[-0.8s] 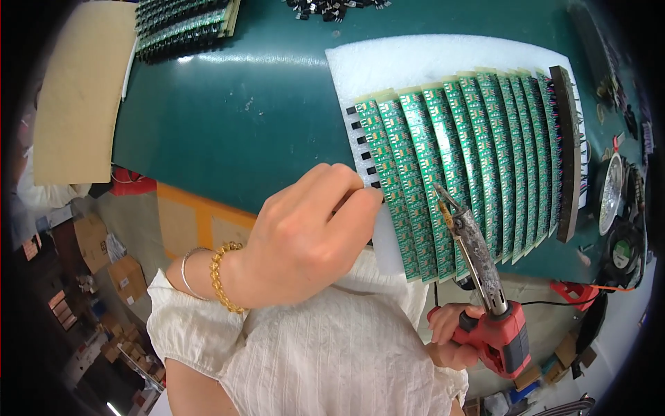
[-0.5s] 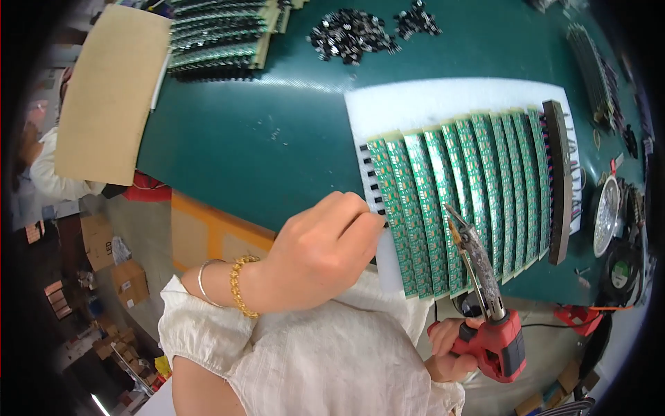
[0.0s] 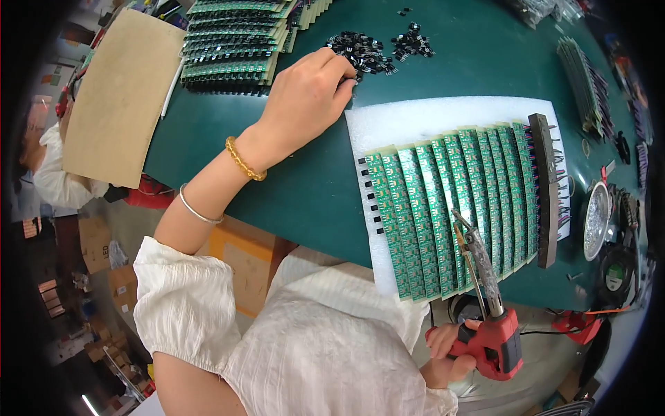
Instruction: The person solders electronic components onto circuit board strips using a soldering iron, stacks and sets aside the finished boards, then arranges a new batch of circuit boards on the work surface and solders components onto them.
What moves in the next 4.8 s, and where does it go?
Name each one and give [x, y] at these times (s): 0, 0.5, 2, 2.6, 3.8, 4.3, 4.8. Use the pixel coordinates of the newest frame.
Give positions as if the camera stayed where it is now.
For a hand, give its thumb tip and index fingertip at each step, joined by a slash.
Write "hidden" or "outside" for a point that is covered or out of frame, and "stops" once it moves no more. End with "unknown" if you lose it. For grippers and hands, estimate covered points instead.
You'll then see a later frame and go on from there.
red-handled soldering gun: [494, 310] hidden [497, 314] [483, 333] [462, 339] [465, 339] [469, 343]
small black electronic component: hidden hidden [359, 123] [388, 241] hidden hidden hidden
left hand: [347, 85]/[350, 75] [347, 84]/[342, 83] [349, 126]/[353, 120] [372, 243]/[378, 236] [365, 247]/[374, 240] stops

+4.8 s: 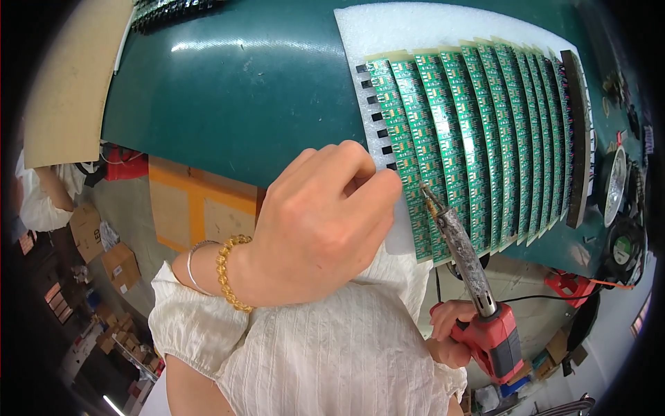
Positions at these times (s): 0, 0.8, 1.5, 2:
red-handled soldering gun: [484, 305] [510, 274] stops
small black electronic component: hidden hidden outside [350, 27]
left hand: [363, 191]/[375, 184] outside [300, 1]/outside [339, 34]/[339, 21]
right hand: [440, 339]/[443, 337] [480, 359]/[480, 293] [489, 341]/[488, 283] [489, 345]/[489, 285]

